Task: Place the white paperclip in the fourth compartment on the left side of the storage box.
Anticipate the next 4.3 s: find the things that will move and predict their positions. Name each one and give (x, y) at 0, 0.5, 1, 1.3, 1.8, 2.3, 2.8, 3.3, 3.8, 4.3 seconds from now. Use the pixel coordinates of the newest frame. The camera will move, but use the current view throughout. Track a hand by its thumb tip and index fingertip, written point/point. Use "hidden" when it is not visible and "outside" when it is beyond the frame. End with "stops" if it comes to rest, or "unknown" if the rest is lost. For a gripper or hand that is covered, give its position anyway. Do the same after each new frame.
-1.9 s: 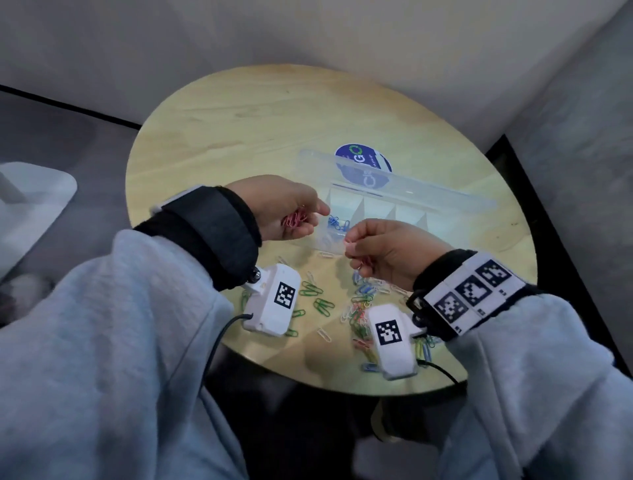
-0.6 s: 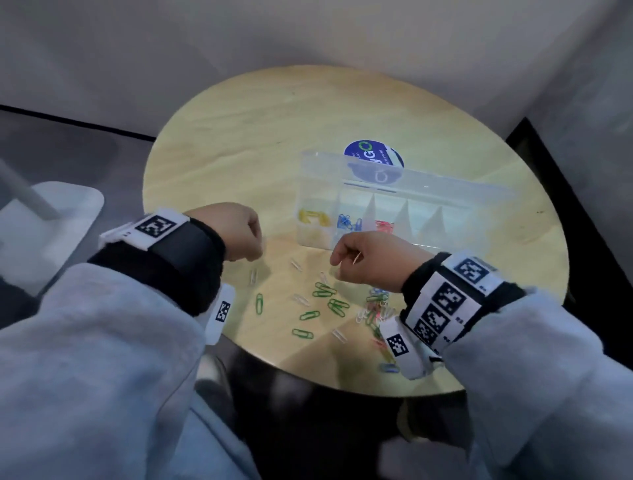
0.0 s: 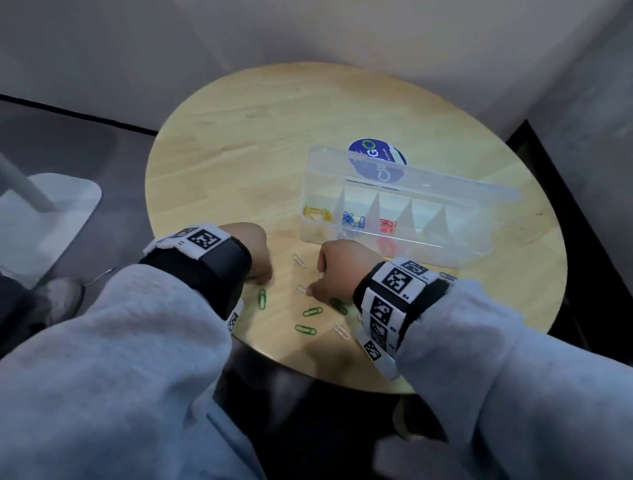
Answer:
white paperclip: (265, 263) (274, 252) (285, 239) hidden hidden hidden hidden hidden hidden hidden
white paperclip: (304, 290) (313, 279) hidden hidden hidden hidden hidden hidden hidden hidden
bunch of white paperclips: hidden hidden hidden (342, 274) (394, 270) (418, 279) hidden hidden hidden hidden
left hand: (259, 275)/(256, 276) (279, 254)/(278, 250) (298, 231)/(305, 231) (298, 263)/(305, 256) (287, 265)/(282, 258) (328, 264)/(337, 257) (336, 313)/(349, 310) (333, 328)/(341, 326) (347, 330)/(351, 319) (346, 326)/(349, 320)
right hand: (305, 285)/(321, 268) (311, 283)/(326, 271) (322, 289)/(328, 287) (345, 281)/(344, 278) (392, 276)/(388, 270) (414, 285)/(425, 285) (412, 307)/(399, 304) (401, 309)/(392, 304) (393, 312)/(389, 303) (404, 316)/(396, 313)

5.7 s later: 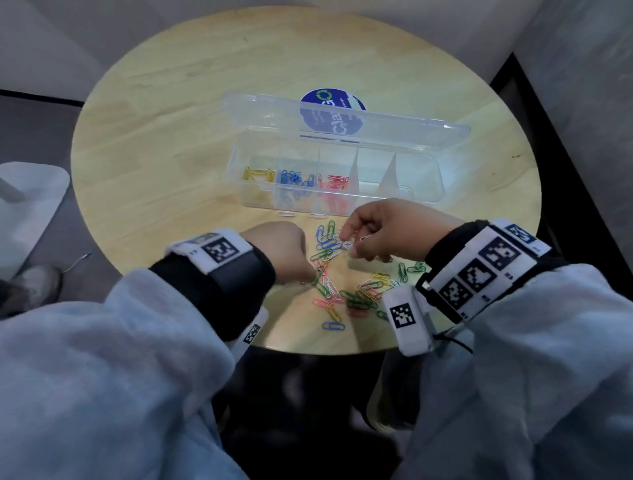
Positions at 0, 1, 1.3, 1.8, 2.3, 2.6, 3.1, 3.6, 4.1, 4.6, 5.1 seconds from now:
bunch of white paperclips: (354, 242) hidden hidden hidden hidden hidden hidden hidden hidden hidden (358, 273)
left hand: (314, 270)/(299, 269) (293, 236)/(294, 223) (308, 224)/(305, 218) (278, 229)/(291, 216) (282, 238)/(284, 242) (296, 230)/(287, 230) (288, 224)/(307, 224) (309, 242)/(303, 241) (329, 275)/(345, 272) (333, 282)/(340, 274) (327, 284)/(329, 274)
right hand: (346, 255)/(344, 245) (356, 255)/(343, 239) (366, 250)/(344, 238) (354, 253)/(342, 239) (332, 236)/(316, 221) (341, 242)/(335, 237) (337, 268)/(353, 255) (338, 269)/(343, 263) (374, 256)/(366, 245) (359, 270)/(353, 255) (358, 275)/(359, 271)

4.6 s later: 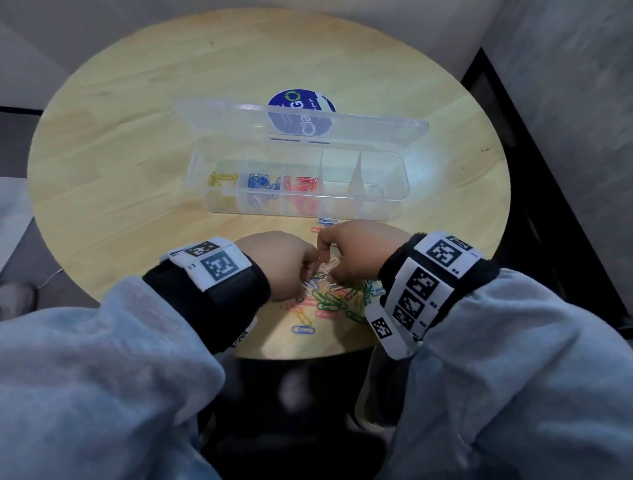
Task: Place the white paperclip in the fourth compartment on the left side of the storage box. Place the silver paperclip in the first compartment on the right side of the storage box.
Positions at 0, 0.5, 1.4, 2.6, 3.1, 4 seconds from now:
bunch of white paperclips: hidden hidden (277, 225) hidden (336, 187) (336, 187)
bunch of white paperclips: hidden (327, 274) (330, 219) hidden hidden hidden
left hand: (301, 285)/(307, 276) (295, 287)/(297, 277) (270, 220)/(261, 210) (344, 179)/(373, 147) (294, 250)/(312, 243) (294, 245)/(286, 240)
right hand: (328, 272)/(322, 257) (327, 277)/(328, 273) (329, 227)/(329, 221) (379, 228)/(372, 230) (382, 244)/(373, 241) (362, 246)/(345, 254)

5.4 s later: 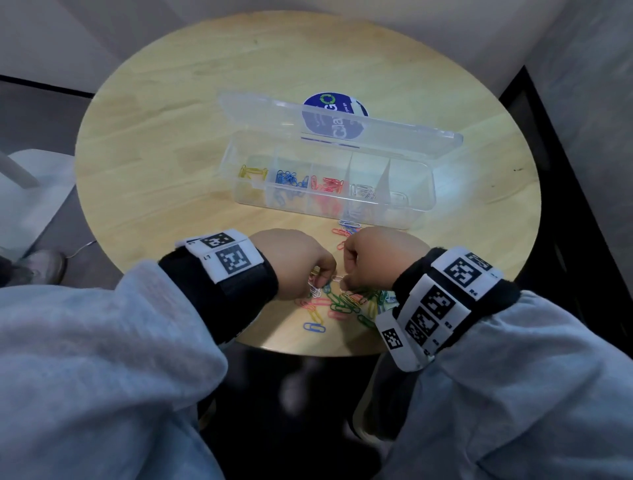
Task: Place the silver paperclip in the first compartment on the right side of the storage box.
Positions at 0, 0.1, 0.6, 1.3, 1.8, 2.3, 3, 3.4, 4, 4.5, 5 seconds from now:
bunch of white paperclips: hidden hidden hidden hidden (285, 217) (265, 229) hidden hidden hidden (283, 230) (291, 220)
left hand: (312, 289)/(322, 285) (313, 290)/(325, 284) (312, 285)/(318, 282) (311, 289)/(310, 285) (291, 226)/(278, 210) (295, 218)/(287, 225) (304, 268)/(286, 263) (281, 270)/(287, 270) (301, 261)/(292, 259) (291, 231)/(295, 220) (308, 207)/(308, 216)
right hand: (340, 282)/(350, 271) (341, 280)/(348, 274) (346, 281)/(344, 281) (363, 252)/(355, 261) (342, 280)/(339, 271) (347, 278)/(353, 270) (361, 234)/(367, 246) (362, 254)/(347, 234) (354, 256)/(353, 261) (345, 271)/(344, 268) (359, 247)/(369, 242)

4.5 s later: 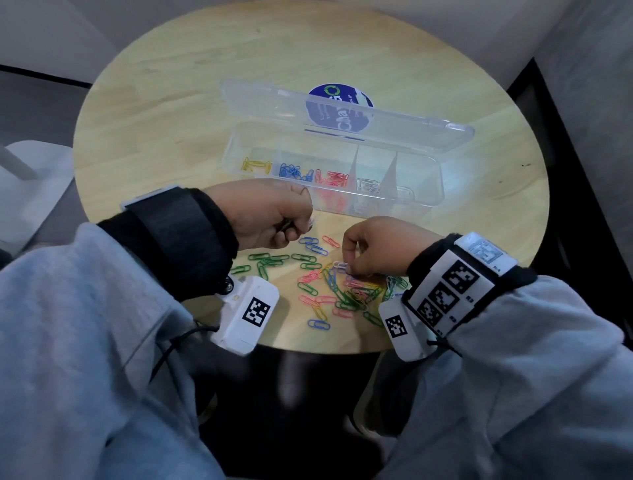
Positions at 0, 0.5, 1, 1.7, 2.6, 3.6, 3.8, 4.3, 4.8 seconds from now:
bunch of white paperclips: (288, 226) (296, 215) hidden hidden hidden hidden hidden (315, 239) hidden
bunch of white and silver paperclips: hidden (372, 249) (409, 251) hidden (425, 254) hidden hidden hidden (442, 258)
left hand: (296, 226)/(300, 215) (314, 202)/(314, 211) (334, 255)/(330, 253) (334, 272)/(343, 273) (335, 274)/(340, 274) (346, 265)/(337, 264) (333, 241)/(330, 236) (329, 232)/(357, 222) (342, 298)/(347, 292)
right hand: (350, 267)/(349, 265) (365, 243)/(375, 238) (389, 241)/(383, 251) (373, 268)/(367, 265) (416, 243)/(402, 256) (412, 268)/(419, 263) (415, 265)/(414, 261) (413, 270)/(413, 273) (421, 249)/(413, 240)

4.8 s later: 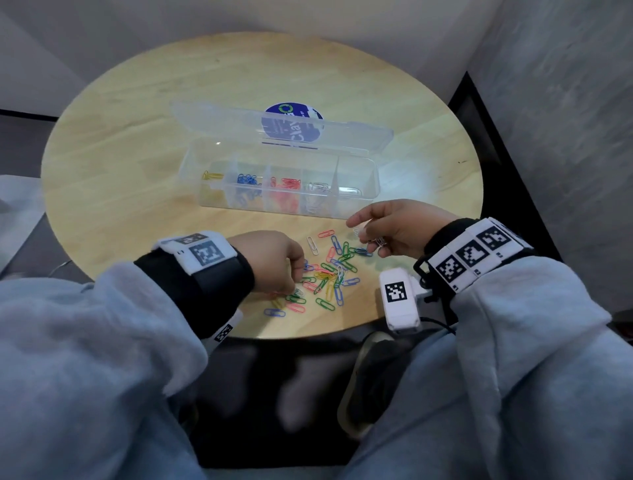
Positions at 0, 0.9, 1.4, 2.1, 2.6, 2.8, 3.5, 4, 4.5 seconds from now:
bunch of white paperclips: hidden hidden hidden (281, 232) (274, 226) hidden hidden hidden (266, 228)
bunch of white and silver paperclips: (380, 242) hidden hidden hidden (358, 240) (359, 239) (356, 247) (349, 256) (349, 258)
left hand: (294, 286)/(298, 280) (297, 289)/(300, 284) (301, 257)/(301, 259) (288, 222)/(286, 221) (307, 210)/(294, 210) (308, 241)/(303, 239) (308, 246)/(308, 242) (308, 253)/(299, 252) (276, 220)/(275, 217)
right hand: (362, 237)/(353, 229) (330, 270)/(343, 268) (347, 254)/(349, 255) (347, 271)/(346, 269) (347, 233)/(351, 228) (352, 229)/(336, 226) (344, 274)/(339, 266) (342, 278)/(341, 271) (345, 280)/(342, 279)

